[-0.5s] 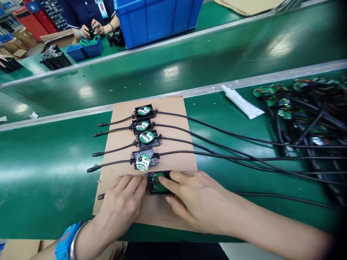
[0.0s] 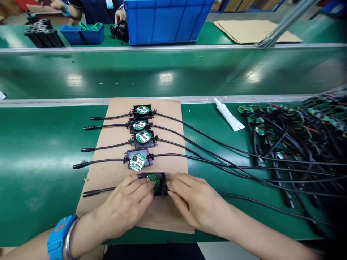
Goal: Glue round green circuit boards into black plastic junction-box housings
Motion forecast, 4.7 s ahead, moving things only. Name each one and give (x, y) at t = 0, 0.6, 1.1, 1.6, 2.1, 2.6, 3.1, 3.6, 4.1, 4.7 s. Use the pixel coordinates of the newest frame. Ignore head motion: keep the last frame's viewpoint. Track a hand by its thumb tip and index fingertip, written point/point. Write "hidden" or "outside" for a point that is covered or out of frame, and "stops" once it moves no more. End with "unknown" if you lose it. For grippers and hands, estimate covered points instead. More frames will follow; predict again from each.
round green circuit board with cables in black housing: (138, 161) (138, 161) (138, 161) (140, 160) (138, 156) (137, 156) (137, 156) (142, 155) stops
left hand: (146, 199)/(155, 193) (145, 204)/(163, 186) (128, 184)/(143, 174) (120, 163)/(124, 165) (124, 155)/(126, 160) (119, 159)/(128, 158) (126, 159)/(130, 158) (132, 166)/(139, 166) (133, 167)/(148, 158) (130, 172)/(147, 159)
right hand: (174, 190)/(175, 198) (175, 186)/(167, 186) (165, 164)/(158, 165) (162, 168)/(164, 176) (148, 165)/(143, 160) (144, 167)/(139, 160) (149, 167)/(146, 162) (153, 157)/(154, 163) (157, 159)/(156, 166) (157, 154)/(157, 163)

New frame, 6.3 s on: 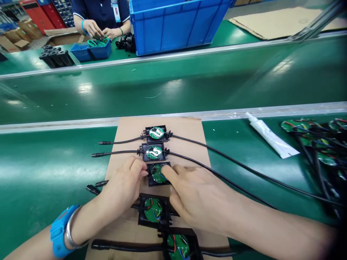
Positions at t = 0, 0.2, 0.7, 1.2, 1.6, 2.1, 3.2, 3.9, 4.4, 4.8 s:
left hand: (142, 170)/(146, 171) (143, 169)/(146, 171) (140, 174)/(147, 174) (139, 180)/(151, 173) (151, 186)/(159, 186) (148, 186)/(168, 178) (149, 190)/(170, 177) (138, 151)/(138, 151) (139, 150)/(141, 151) (134, 149)/(138, 153)
right hand: (175, 187)/(170, 182) (172, 188)/(161, 175) (171, 187)/(162, 174) (175, 191)/(166, 179) (179, 180)/(176, 185) (179, 179)/(173, 174) (179, 172)/(178, 181) (176, 156)/(171, 157) (163, 154)/(158, 154) (160, 158)/(155, 156)

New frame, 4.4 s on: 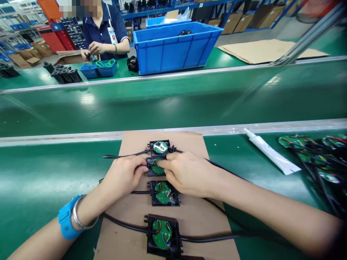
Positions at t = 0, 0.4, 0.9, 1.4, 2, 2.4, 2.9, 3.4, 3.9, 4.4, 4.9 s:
left hand: (144, 166)/(146, 166) (139, 164)/(142, 168) (146, 170)/(151, 168) (150, 175)/(157, 176) (150, 176)/(163, 171) (151, 176)/(165, 172) (145, 150)/(146, 150) (153, 148)/(153, 148) (153, 148)/(153, 146) (152, 148)/(154, 145) (148, 148)/(151, 149)
right hand: (168, 170)/(163, 170) (164, 174)/(159, 171) (173, 173)/(166, 168) (170, 165)/(173, 175) (173, 169)/(176, 176) (174, 166)/(172, 170) (182, 149)/(179, 149) (187, 151)/(185, 155) (172, 147)/(169, 148) (170, 149)/(171, 154) (170, 152)/(166, 155)

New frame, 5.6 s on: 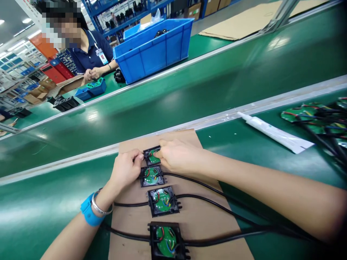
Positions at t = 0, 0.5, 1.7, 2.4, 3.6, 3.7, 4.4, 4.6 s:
round green circuit board with cables in black housing: outside outside outside outside outside outside (154, 200) (129, 189)
round green circuit board with cables in black housing: (166, 240) (166, 240) (166, 240) (166, 240) (166, 240) (166, 240) (166, 182) (146, 175)
round green circuit board with cables in black housing: (163, 201) (163, 201) (163, 201) (163, 201) (163, 201) (163, 201) (149, 171) (131, 165)
round green circuit board with cables in black housing: (153, 156) (154, 157) (155, 155) (157, 154) (150, 161) (150, 161) (156, 158) (137, 148)
left hand: (140, 155)/(141, 161) (139, 162)/(145, 154) (152, 162)/(157, 162) (150, 166)/(161, 155) outside/(147, 231) outside/(148, 254) (126, 182)/(127, 177) (109, 162)/(112, 160)
right hand: (162, 157)/(162, 161) (162, 157)/(160, 159) (168, 150)/(172, 155) (167, 151)/(167, 152) outside/(181, 215) outside/(199, 233) (235, 216)/(215, 180) (284, 167)/(261, 154)

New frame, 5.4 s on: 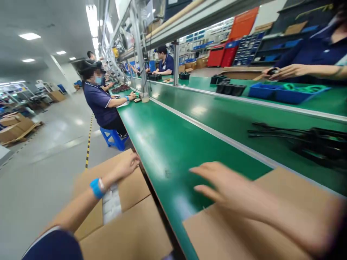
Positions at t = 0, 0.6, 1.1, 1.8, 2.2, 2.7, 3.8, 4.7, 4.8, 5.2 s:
brown cardboard box: (122, 213) (92, 212) (85, 215) (96, 184) stops
bunch of housings in white wrappers: hidden hidden (120, 180) (127, 182) (128, 178) (129, 176) hidden (172, 155) (183, 152) (196, 143)
left hand: (142, 162)/(143, 161) (113, 199)/(112, 193) (72, 220)/(70, 223) (128, 169)/(127, 163) (132, 160)/(130, 155) (135, 160)/(133, 154) unknown
right hand: (178, 187)/(174, 180) (108, 210)/(109, 213) (142, 175)/(138, 167) (133, 196)/(138, 192) (138, 199)/(139, 177) (138, 196)/(139, 176) unknown

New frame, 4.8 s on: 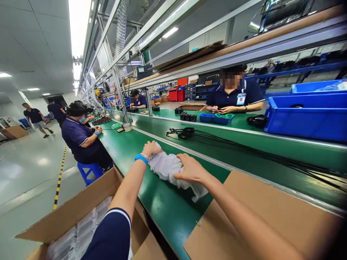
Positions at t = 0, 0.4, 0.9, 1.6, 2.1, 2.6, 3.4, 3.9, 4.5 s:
bunch of housings in white wrappers: (171, 168) (177, 160) (177, 160) (177, 160) (177, 160) (161, 160) (170, 166) stops
thin white wrapper: hidden (195, 181) (195, 149) (274, 193) (277, 133) (222, 150) stops
thin white wrapper: hidden (176, 172) (180, 172) (193, 126) (220, 135) hidden hidden hidden hidden
thin white wrapper: hidden hidden hidden hidden hidden (160, 161) (164, 149) (161, 128) (159, 142)
black plastic housing: hidden hidden (188, 160) (214, 181) (251, 210) (235, 208) hidden hidden hidden
black plastic housing: hidden hidden hidden (191, 168) (203, 170) hidden hidden hidden hidden
left hand: (158, 146)/(155, 143) (177, 164)/(176, 161) (179, 160)/(177, 158) (189, 111)/(189, 112) (239, 96)/(253, 91) (159, 162)/(162, 158) (165, 138)/(163, 138) (155, 119)/(155, 119) (157, 129)/(157, 131)
right hand: (177, 176)/(177, 159) (194, 166)/(191, 168) (199, 128)/(197, 130) (258, 161)/(256, 154) (270, 86)/(272, 79) (177, 165)/(179, 164) (172, 162)/(174, 160) (173, 168)/(174, 167) (165, 165)/(167, 164)

